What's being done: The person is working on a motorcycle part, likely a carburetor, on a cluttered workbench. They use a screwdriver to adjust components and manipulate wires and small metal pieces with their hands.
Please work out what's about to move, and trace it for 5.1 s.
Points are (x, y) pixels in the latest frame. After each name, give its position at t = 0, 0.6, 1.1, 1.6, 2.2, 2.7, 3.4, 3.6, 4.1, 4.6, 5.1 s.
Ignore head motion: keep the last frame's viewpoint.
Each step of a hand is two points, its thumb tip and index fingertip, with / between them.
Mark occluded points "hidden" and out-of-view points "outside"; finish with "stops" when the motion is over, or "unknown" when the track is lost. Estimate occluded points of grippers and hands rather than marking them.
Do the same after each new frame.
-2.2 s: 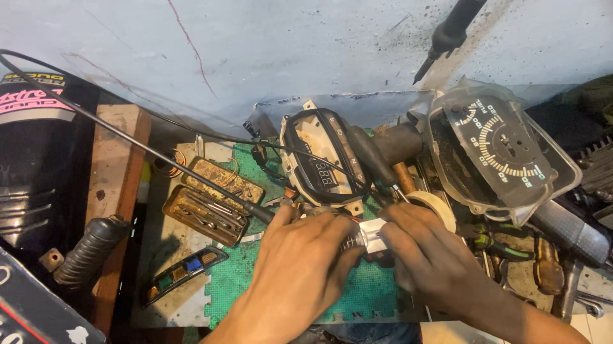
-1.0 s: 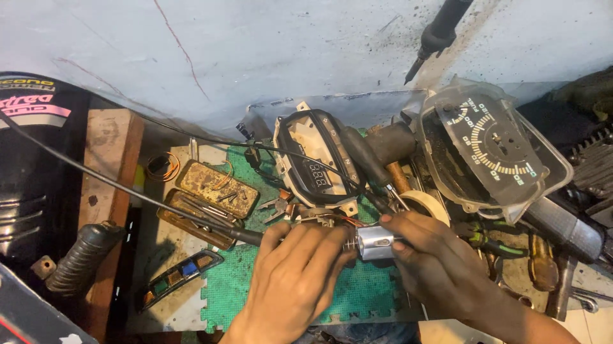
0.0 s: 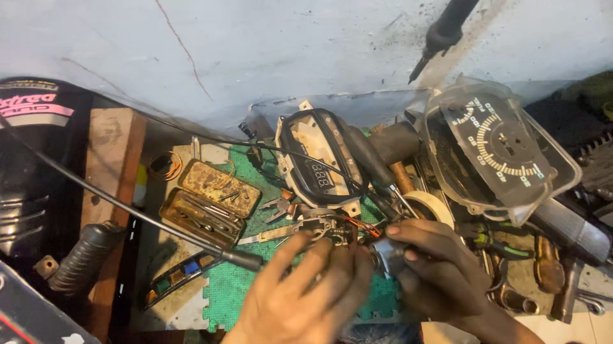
black throttle cable with metal cap and spring: (244, 260) (241, 256) (236, 250) (249, 254) (242, 245) (261, 226) (268, 227) (259, 242) (263, 230) (263, 235) (255, 243)
silver carburetor throttle slide: (387, 257) (382, 263) (369, 260) (379, 245) (377, 245) (381, 251) (397, 275) (416, 247) (413, 257) (431, 253) (403, 240)
thin metal jet needle: hidden hidden hidden hidden hidden hidden hidden hidden hidden (375, 249) (392, 246)
left hand: (345, 279)/(358, 253) (344, 277)/(354, 246) (338, 255)/(337, 238) (355, 267)/(332, 263) (346, 246)/(348, 223) (338, 255)/(344, 228) (352, 270)/(354, 233) (352, 273)/(361, 243) (368, 283)/(360, 261) (357, 269)/(352, 249) (350, 257)/(341, 259)
right hand: (394, 258)/(410, 250) (386, 267)/(397, 257) (391, 271)/(398, 267) (386, 251)/(397, 239) (393, 249)/(398, 244) (381, 253)/(401, 238) (367, 270)/(366, 251) (377, 252)/(382, 246) (376, 257)/(385, 250) (389, 248)/(399, 247) (395, 262)/(401, 220)

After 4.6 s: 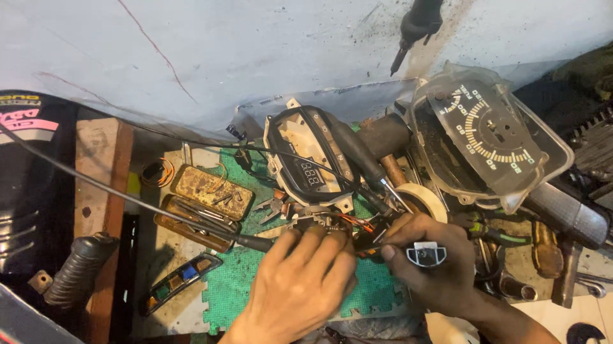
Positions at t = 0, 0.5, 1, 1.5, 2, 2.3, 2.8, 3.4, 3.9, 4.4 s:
black throttle cable with metal cap and spring: (254, 243) (245, 251) (241, 248) (239, 247) (241, 246) (239, 249) (243, 256) (233, 250) (233, 243) (227, 252)
silver carburetor throttle slide: (426, 254) (396, 242) (375, 251) (355, 257) (353, 262) (350, 258) (350, 256) (348, 259) (344, 259) (353, 269)
thin metal jet needle: (369, 251) (386, 248) (406, 245) (393, 248) (380, 251) (374, 247) hidden hidden hidden hidden
left hand: (350, 273)/(344, 254) (342, 261)/(333, 264) (338, 273)/(327, 265) (337, 277)/(329, 266) (338, 280)/(330, 267) (335, 278)/(327, 268) (345, 270)/(338, 261) (325, 276)/(315, 271) (328, 275)/(315, 268) (326, 283)/(318, 279)
right hand: (384, 250)/(393, 249) (389, 264)/(393, 222) (377, 282)/(375, 232) (361, 292)/(366, 244) (361, 297)/(361, 247) (357, 288)/(357, 244) (363, 258)/(363, 250) (352, 280)/(344, 236) (365, 275)/(353, 253) (363, 288)/(378, 262)

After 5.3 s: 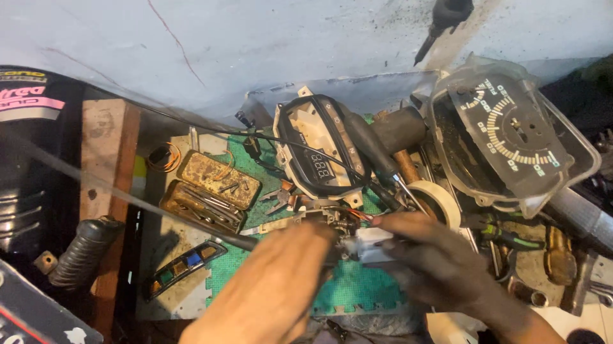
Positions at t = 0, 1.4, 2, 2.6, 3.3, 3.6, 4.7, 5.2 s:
black throttle cable with metal cap and spring: (239, 242) (230, 249) (239, 255) (230, 279) (226, 269) (224, 276) (166, 269) (72, 334)
silver carburetor throttle slide: (374, 246) (367, 258) (375, 245) (381, 269) (372, 260) (369, 258) (337, 257) (269, 305)
thin metal jet needle: hidden (399, 252) (409, 244) hidden hidden hidden hidden hidden
left hand: (332, 277)/(328, 239) (324, 273)/(336, 242) (343, 261)/(345, 240) (325, 276)/(351, 256) (336, 260)/(347, 239) (330, 264)/(342, 241) (311, 257)/(312, 236) (214, 301)/(219, 299)
right hand: (378, 270)/(383, 251) (381, 282)/(373, 239) (384, 268)/(380, 232) (390, 300)/(393, 259) (373, 290)/(390, 255) (374, 288)/(390, 255) (431, 220)/(432, 213) (343, 230)/(334, 210)

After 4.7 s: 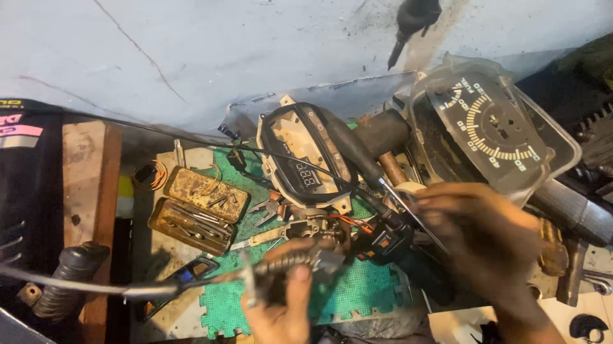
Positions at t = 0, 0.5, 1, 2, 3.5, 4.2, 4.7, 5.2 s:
black throttle cable with metal cap and spring: (153, 290) outside outside outside (120, 304) (118, 304) (159, 269) (137, 291)
silver carburetor throttle slide: (328, 265) (263, 318) outside hidden (291, 300) (280, 302) (287, 293) (276, 300)
thin metal jet needle: hidden hidden hidden hidden (308, 303) (291, 301) hidden hidden
left hand: (301, 267)/(302, 245) (207, 317)/(213, 314) outside outside (238, 291)/(280, 281) (207, 284)/(273, 280) (238, 246)/(280, 275) (221, 263)/(274, 281)
right hand: (419, 222)/(419, 215) (331, 238)/(319, 219) (266, 252)/(264, 251) (268, 269)/(272, 260) (321, 316)/(317, 299) (301, 323)/(303, 299) (313, 330)/(309, 303) (312, 323)/(300, 293)

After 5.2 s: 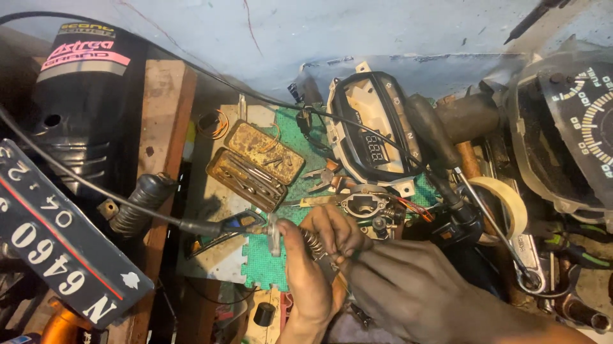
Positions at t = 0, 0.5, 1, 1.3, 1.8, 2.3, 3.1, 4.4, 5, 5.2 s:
black throttle cable with metal cap and spring: (201, 227) (199, 226) (215, 213) (203, 224) (210, 271) (229, 268) (234, 227) (235, 274) (257, 231) (250, 223)
silver carburetor throttle slide: (329, 269) (325, 266) (331, 255) (332, 259) (331, 285) (346, 288) (357, 264) hidden (343, 294) (338, 280)
thin metal jet needle: hidden hidden hidden (366, 259) (369, 280) hidden hidden (370, 245) (363, 288) (369, 283)
left hand: (281, 220)/(327, 249) (278, 221)/(325, 248) (304, 215)/(327, 223) (299, 255)/(317, 242) (309, 275)/(332, 268) (323, 268)/(340, 266) (332, 220)/(362, 229) (345, 288)/(362, 261) (328, 280)/(351, 264) (323, 276)/(348, 261)
right hand: (358, 299)/(351, 267) (350, 288)/(353, 271) (354, 285)/(355, 263) (383, 273)/(380, 260) (394, 318)/(393, 288) (392, 307)/(378, 287) (371, 247)/(333, 229) (389, 257)/(402, 245) (379, 291)/(382, 276) (382, 293)/(383, 275)

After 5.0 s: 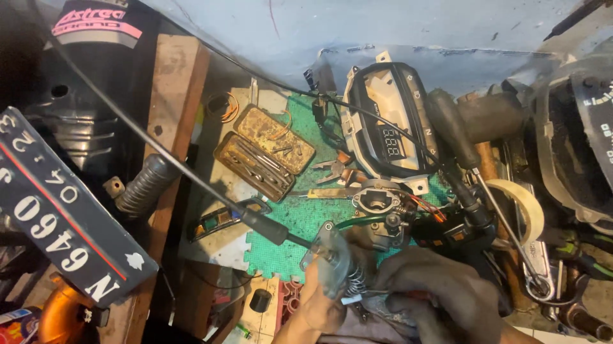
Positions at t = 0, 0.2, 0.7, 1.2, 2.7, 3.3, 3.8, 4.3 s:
black throttle cable with metal cap and spring: (265, 226) (259, 218) (240, 240) (228, 242) (318, 177) (293, 189) (326, 197) (301, 202)
silver carburetor throttle slide: (352, 295) (349, 281) (361, 255) (367, 265) (384, 270) (369, 272) (374, 274) (367, 280)
thin metal jet needle: (377, 292) (384, 288) (399, 276) (413, 265) hidden hidden hidden hidden
left hand: (339, 281)/(362, 264) (334, 277)/(358, 261) (346, 253)/(364, 230) (352, 270)/(362, 253) (396, 299)/(378, 239) (373, 300)/(365, 214) (377, 303)/(363, 220) (379, 309)/(366, 234)
right hand: (394, 297)/(399, 282) (398, 299)/(401, 281) (385, 266)/(393, 252) (419, 274)/(441, 267) (414, 264)/(392, 232) (417, 278)/(386, 254) (419, 290)/(391, 257) (425, 294)/(387, 261)

